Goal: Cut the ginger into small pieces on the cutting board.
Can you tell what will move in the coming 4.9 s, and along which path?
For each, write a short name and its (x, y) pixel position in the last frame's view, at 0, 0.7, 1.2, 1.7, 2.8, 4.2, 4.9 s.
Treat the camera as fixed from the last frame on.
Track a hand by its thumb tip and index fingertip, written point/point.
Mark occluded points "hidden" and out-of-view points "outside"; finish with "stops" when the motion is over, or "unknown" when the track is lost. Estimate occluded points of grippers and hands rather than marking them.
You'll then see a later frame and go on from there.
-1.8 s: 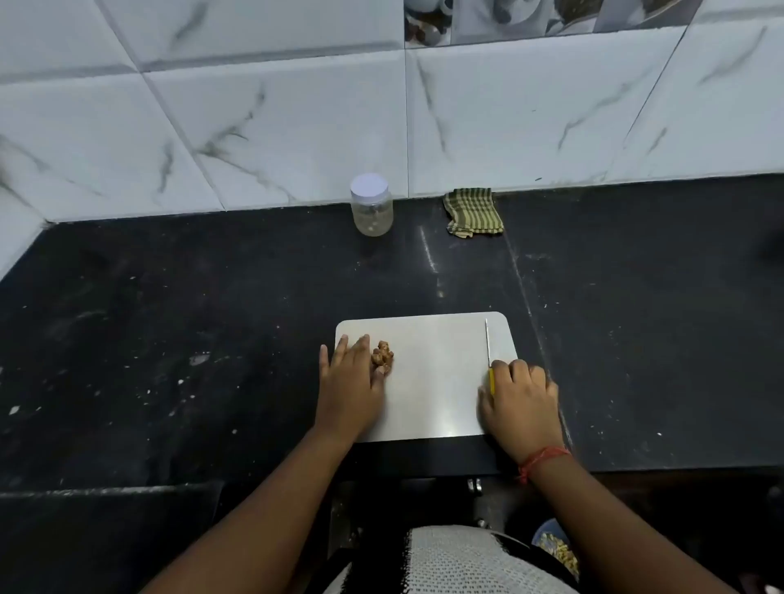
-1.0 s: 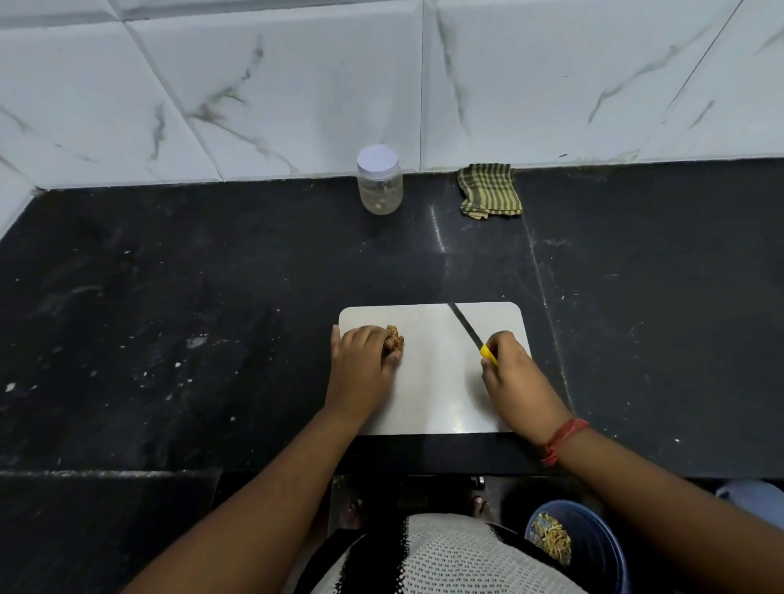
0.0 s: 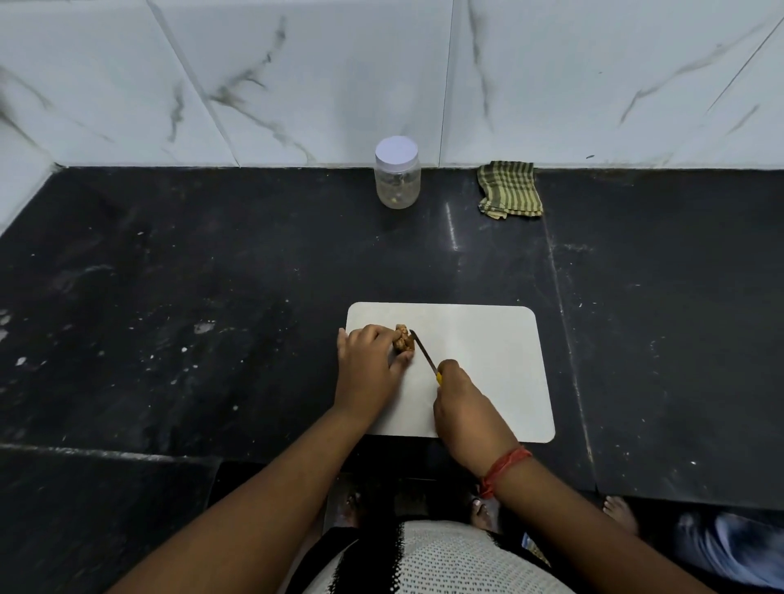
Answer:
yellow-handled knife: (434, 369) (433, 369) (432, 370) (430, 370) (517, 383) (497, 382) (458, 386)
tiny ginger nub: hidden hidden hidden hidden (504, 347) (501, 330) (501, 330)
left hand: (407, 351)/(397, 334) (408, 350)/(399, 336) (409, 350)/(399, 337) (407, 351)/(399, 338) (408, 352)/(396, 340) (392, 355)/(394, 333) (426, 355)/(413, 330)
right hand: (455, 399)/(442, 389) (455, 403)/(445, 395) (451, 400)/(443, 394) (454, 405)/(443, 396) (520, 408)/(516, 405) (497, 404)/(505, 417) (461, 408)/(464, 416)

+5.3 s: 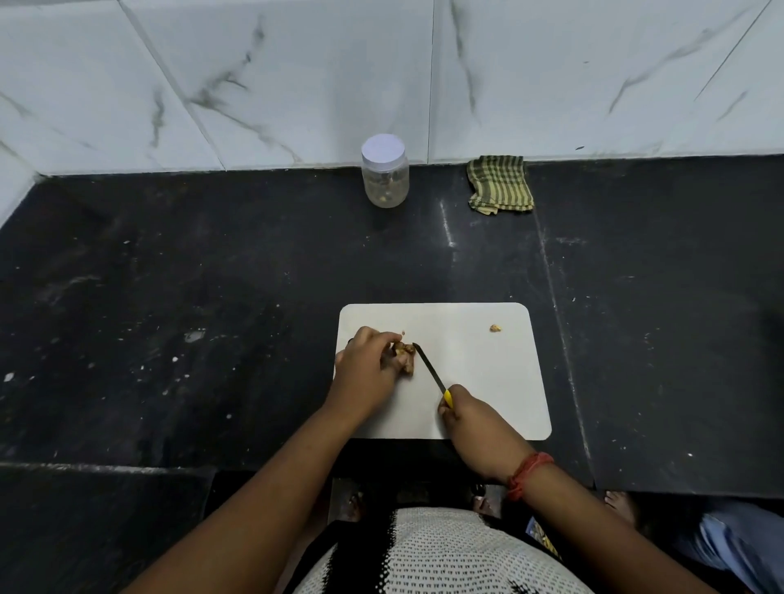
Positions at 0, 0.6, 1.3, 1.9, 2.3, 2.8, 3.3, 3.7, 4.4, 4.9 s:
yellow-handled knife: (441, 385) (432, 382) (427, 381) (424, 377) (422, 375) (416, 368) (419, 370) (433, 376) (483, 329) (465, 264)
right hand: (447, 407)/(449, 413) (444, 408)/(443, 411) (440, 410)/(437, 412) (430, 398)/(429, 404) (431, 401)/(428, 402) (446, 406)/(436, 392) (457, 407)/(446, 388) (461, 411)/(451, 388) (495, 358)/(488, 353) (474, 282)/(479, 278)

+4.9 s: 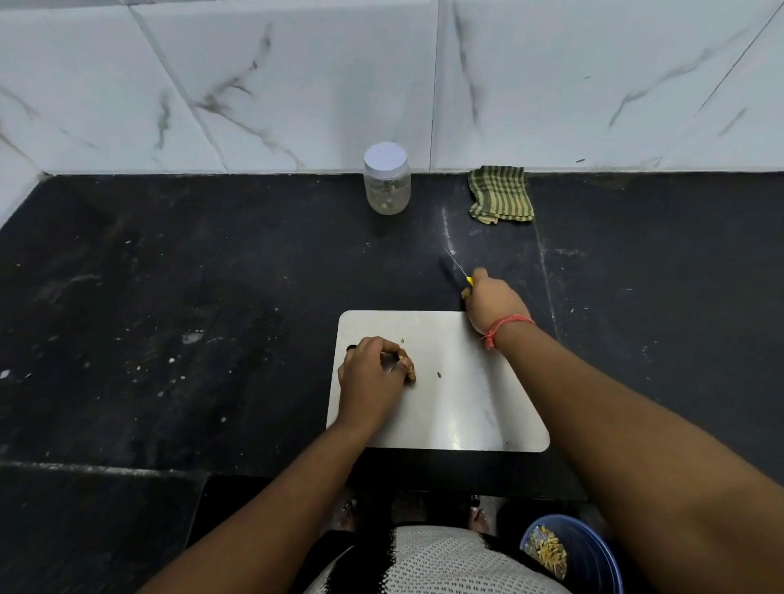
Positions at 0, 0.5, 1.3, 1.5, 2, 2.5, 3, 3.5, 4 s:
yellow-handled knife: (464, 273) (438, 324) (518, 328) (488, 339) (431, 370) (411, 380) stops
left hand: (402, 362)/(403, 358) (401, 360)/(403, 352) (400, 359)/(402, 351) (390, 365)/(395, 350) (393, 375)/(393, 353) (394, 374)/(391, 365) (402, 377)/(394, 372) (398, 375)/(392, 373) (389, 363)/(389, 359)
right hand: (473, 290)/(477, 287) (435, 351)/(446, 348) (519, 347)/(518, 357) (490, 363)/(480, 365) (432, 390)/(439, 399) (416, 401)/(421, 405) (428, 414)/(421, 407) (415, 403)/(418, 389) (418, 409)/(420, 397)

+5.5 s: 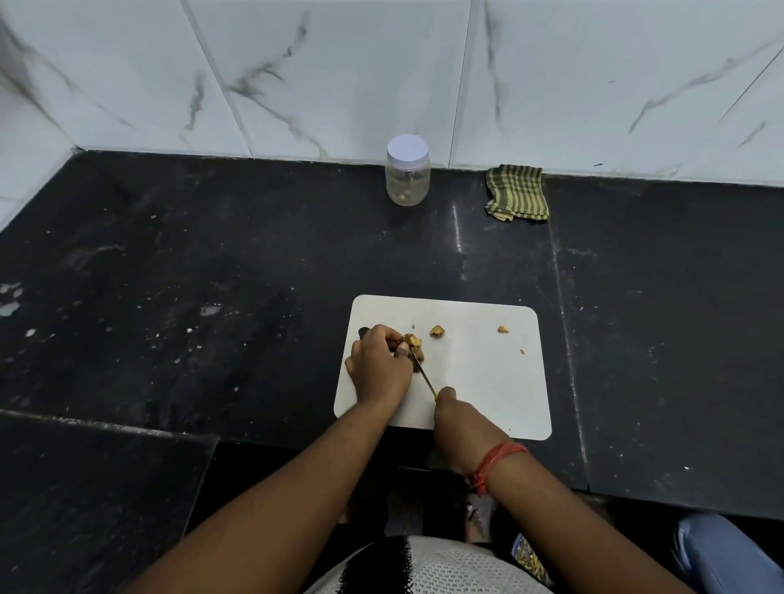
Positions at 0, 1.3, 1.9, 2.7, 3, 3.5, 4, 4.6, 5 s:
yellow-handled knife: (430, 386) (439, 396) (452, 392) (456, 374) (476, 379) (481, 385) (476, 373) (474, 367) (470, 364)
knobbly ginger root: (413, 350) (415, 351) (416, 360) (420, 373) (442, 361) (444, 358) (450, 357) (456, 353) (456, 352)
left hand: (398, 343)/(399, 339) (399, 343)/(401, 337) (404, 349)/(401, 348) (419, 380)/(406, 394) (448, 371)/(434, 380) (430, 364)/(436, 353) (445, 364)/(446, 361) (456, 364)/(453, 356) (456, 360)/(452, 359)
right hand: (451, 425)/(445, 406) (464, 435)/(454, 414) (474, 426)/(465, 418) (465, 403)/(467, 403) (474, 403)/(479, 412) (478, 408)/(483, 419) (477, 397)/(480, 405) (475, 390)/(480, 397) (476, 390)/(478, 396)

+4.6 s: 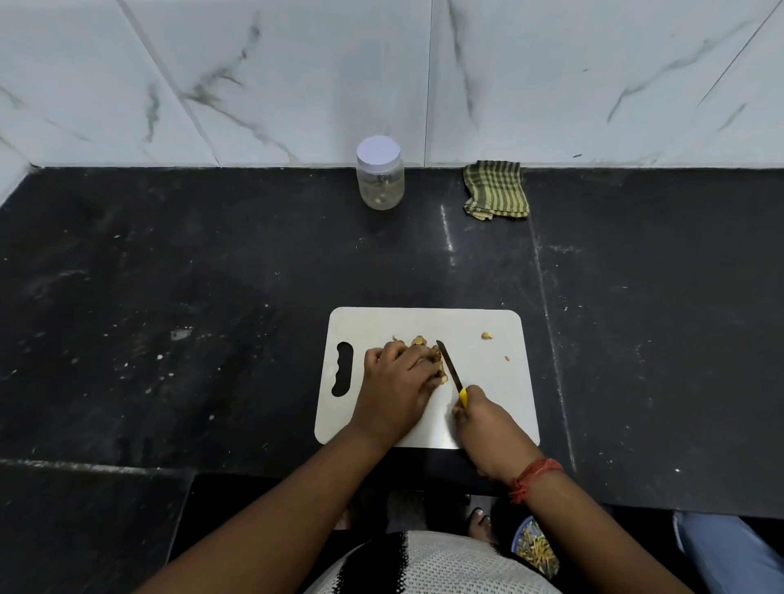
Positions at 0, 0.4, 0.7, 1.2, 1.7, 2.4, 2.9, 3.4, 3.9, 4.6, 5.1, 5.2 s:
yellow-handled knife: (457, 381) (453, 378) (451, 378) (455, 385) (455, 382) (460, 395) (462, 401) (469, 408) (471, 396) (471, 385) (465, 386) (465, 387)
knobbly ginger root: (439, 365) (438, 364) (438, 363) (438, 362) (438, 359) (436, 359) (436, 358) (437, 359) (436, 365) (431, 371) (416, 377) (415, 377)
left hand: (439, 376)/(436, 368) (438, 373)/(435, 371) (438, 372)/(433, 369) (437, 371)/(433, 367) (440, 369)/(435, 360) (438, 369)/(432, 365) (437, 367)/(432, 365) (436, 367)/(431, 365) (436, 369)/(432, 367) (439, 376)/(427, 366) (407, 363)/(413, 350) (405, 380)/(414, 363)
right hand: (458, 405)/(464, 411) (460, 404)/(462, 411) (463, 409)/(459, 407) (468, 419)/(464, 416) (470, 417)/(465, 412) (475, 428)/(473, 423) (482, 439)/(476, 431) (490, 448)/(480, 429) (489, 436)/(484, 426) (477, 413)/(481, 417) (471, 411)/(474, 417) (469, 412)/(475, 419)

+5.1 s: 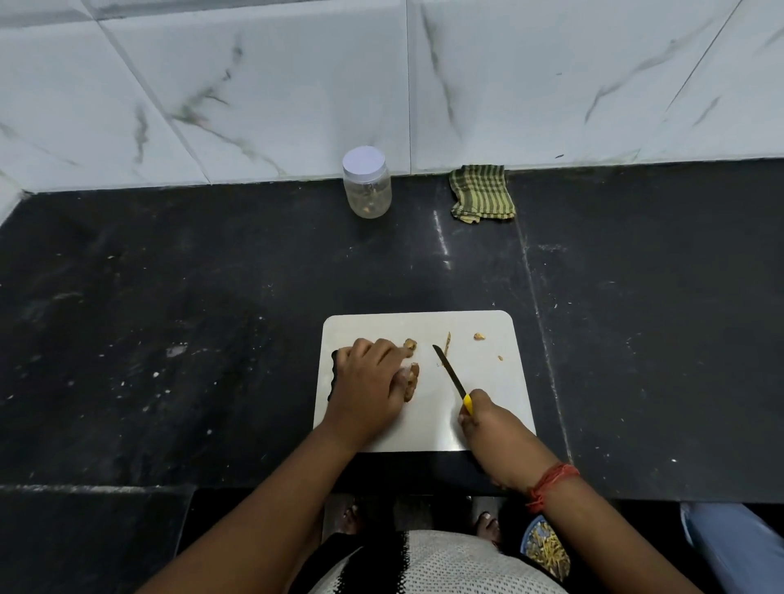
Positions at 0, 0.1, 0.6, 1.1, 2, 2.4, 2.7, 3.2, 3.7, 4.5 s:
yellow-handled knife: (459, 387) (459, 389) (451, 394) (443, 396) (441, 392) (438, 387) (441, 390) (446, 401) (451, 407) (467, 427)
knobbly ginger root: (410, 381) (410, 381) (423, 377) stops
left hand: (401, 367)/(406, 355) (400, 385)/(408, 368) (420, 383)/(419, 368) (425, 385)/(419, 373) stops
right hand: (466, 412)/(469, 418) (464, 413)/(470, 419) (458, 419)/(463, 426) (452, 422)/(454, 427) (463, 428)/(454, 414) (457, 419)/(451, 407) (463, 425)/(455, 411) (470, 440)/(462, 429) (474, 442)/(466, 435) (498, 473)/(488, 458)

